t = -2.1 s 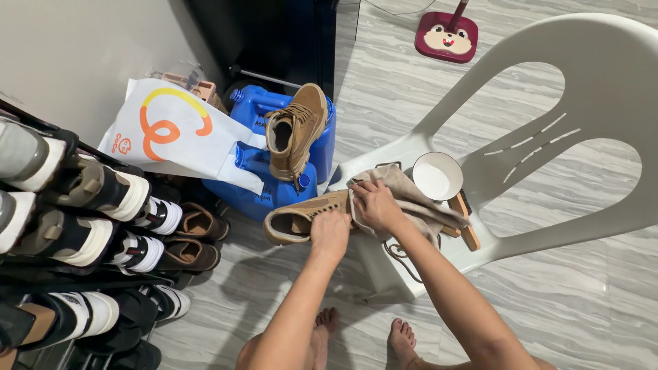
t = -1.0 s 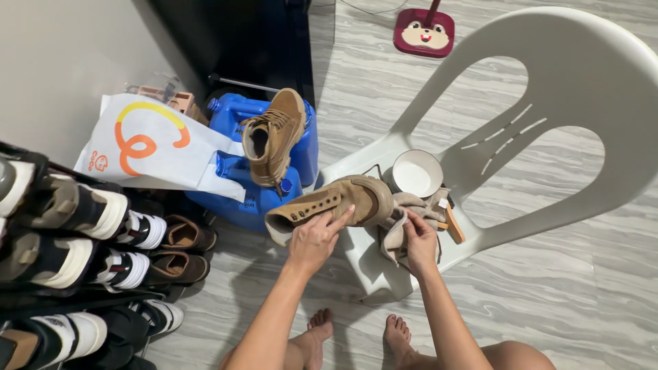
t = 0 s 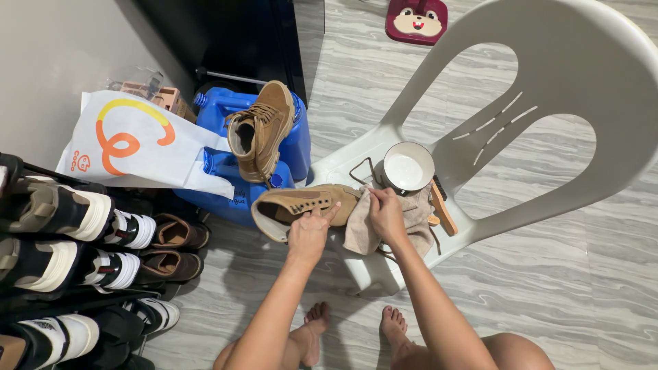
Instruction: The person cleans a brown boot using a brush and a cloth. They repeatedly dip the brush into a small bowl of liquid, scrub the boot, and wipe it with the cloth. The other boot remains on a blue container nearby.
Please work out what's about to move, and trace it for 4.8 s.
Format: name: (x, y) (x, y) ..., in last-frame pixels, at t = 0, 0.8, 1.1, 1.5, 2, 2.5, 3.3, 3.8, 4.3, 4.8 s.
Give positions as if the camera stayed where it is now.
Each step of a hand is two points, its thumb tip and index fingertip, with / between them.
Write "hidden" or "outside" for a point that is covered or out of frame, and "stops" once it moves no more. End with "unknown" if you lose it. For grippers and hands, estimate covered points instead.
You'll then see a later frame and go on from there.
brown boot without laces: (306, 207) (309, 212) (326, 215) (317, 209) (324, 209) (337, 203) (345, 199) stops
beige cloth: (389, 221) (401, 220) (393, 223) (360, 212) (376, 232) (396, 266) (411, 267) (397, 264) (392, 260) (387, 267)
left hand: (320, 224)/(338, 201) (321, 235)/(326, 198) (322, 232)/(314, 204) (332, 227)/(329, 207) (328, 222)/(315, 193) (338, 201)/(329, 174) (342, 214)/(327, 195) (345, 212)/(327, 198) (340, 210)/(322, 188) (336, 210)/(321, 186)
right hand: (372, 196)/(369, 190) (368, 235)/(367, 218) (383, 225)/(383, 209) (349, 188)/(346, 170) (376, 225)/(371, 213) (405, 232)/(400, 219) (359, 265)/(365, 226) (399, 250)/(403, 240) (381, 238)/(386, 234) (384, 252)/(376, 244)

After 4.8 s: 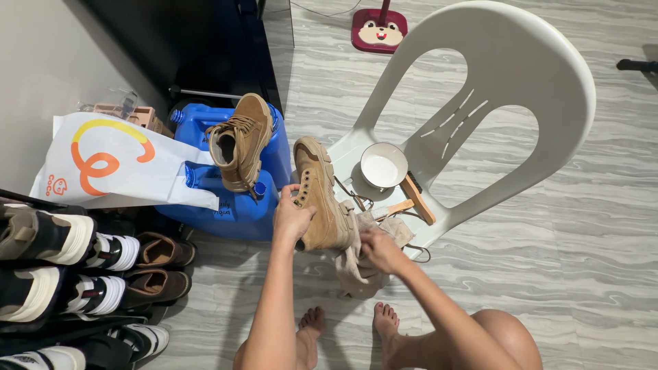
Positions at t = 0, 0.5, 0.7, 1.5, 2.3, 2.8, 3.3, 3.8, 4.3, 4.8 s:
wooden brush with white bristles: (399, 207) (378, 205) (388, 198) (396, 165) (320, 182) (314, 168) (309, 154) stops
right hand: (363, 244)/(356, 237) (389, 214)/(390, 206) (409, 206)/(408, 196) (410, 173)/(404, 158) (345, 202)/(331, 178) (339, 192)/(327, 169) (332, 171)/(321, 150) (329, 163)/(317, 143) (329, 161)/(316, 140) (332, 171)/(319, 150)

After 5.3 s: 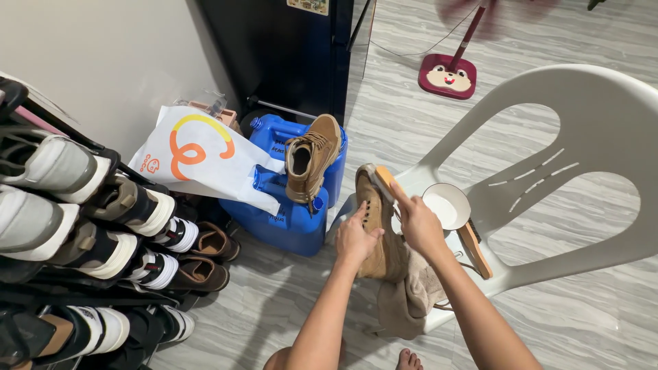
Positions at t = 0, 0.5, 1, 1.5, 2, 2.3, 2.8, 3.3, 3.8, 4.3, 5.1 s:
right hand: (400, 207)/(391, 185) (400, 216)/(390, 191) (393, 224)/(389, 194) (392, 225)/(389, 199) (390, 220)/(384, 196) (392, 193)/(387, 169) (394, 207)/(390, 182) (392, 211)/(386, 187) (393, 213)/(387, 188) (388, 219)/(382, 194) (399, 208)/(396, 183)

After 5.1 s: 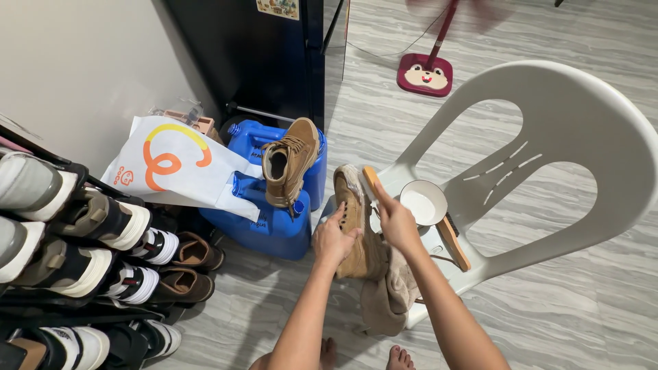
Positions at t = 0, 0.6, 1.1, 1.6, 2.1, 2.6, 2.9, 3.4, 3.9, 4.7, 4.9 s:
wooden brush with white bristles: (373, 185) (368, 198) (367, 195) (364, 187) (363, 173) (366, 175) (361, 186) (356, 175) (356, 171) (361, 192) (360, 172)
right hand: (379, 207)/(375, 182) (375, 224)/(369, 199) (374, 223)/(369, 198) (371, 212)/(367, 188) (371, 194)/(367, 169) (372, 192)/(370, 169) (367, 209)/(360, 186) (362, 197)/(355, 173) (366, 191)/(357, 168) (367, 215)/(361, 190) (365, 187)/(361, 165)

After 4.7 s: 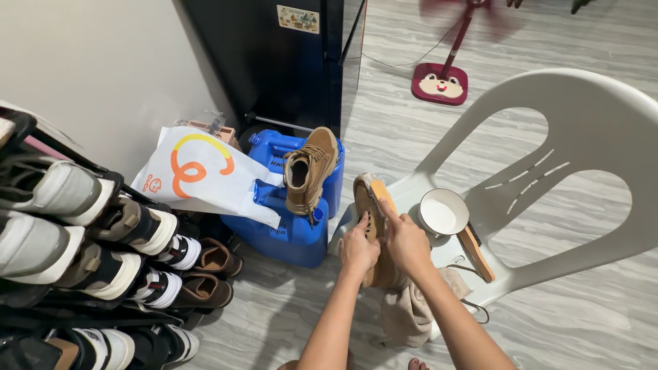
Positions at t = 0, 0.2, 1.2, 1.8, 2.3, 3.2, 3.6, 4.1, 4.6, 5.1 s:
wooden brush with white bristles: (382, 198) (380, 179) (383, 181) (399, 202) (396, 195) (388, 191) (386, 192) (382, 186) (381, 179) (384, 181)
right hand: (389, 222)/(382, 197) (386, 194)/(381, 172) (389, 197)/(385, 174) (401, 223)/(400, 195) (400, 217)/(397, 192) (395, 212)/(392, 187) (393, 220)/(388, 195) (388, 207)/(383, 182) stops

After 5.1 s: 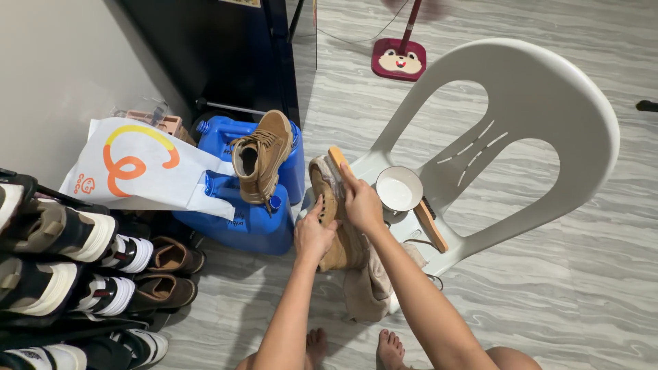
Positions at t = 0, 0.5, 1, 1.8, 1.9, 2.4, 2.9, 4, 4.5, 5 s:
wooden brush with white bristles: (340, 168) (341, 176) (344, 181) (346, 204) (348, 184) (345, 170) (334, 163) (333, 162) (331, 164) (329, 156)
right hand: (348, 189)/(343, 166) (348, 199)/(343, 175) (353, 206)/(347, 182) (357, 228)/(352, 202) (355, 212)/(351, 185) (350, 191)/(346, 167) (342, 181)/(336, 158) (341, 173)/(332, 152) (340, 180)/(330, 157) (338, 170)/(328, 150)

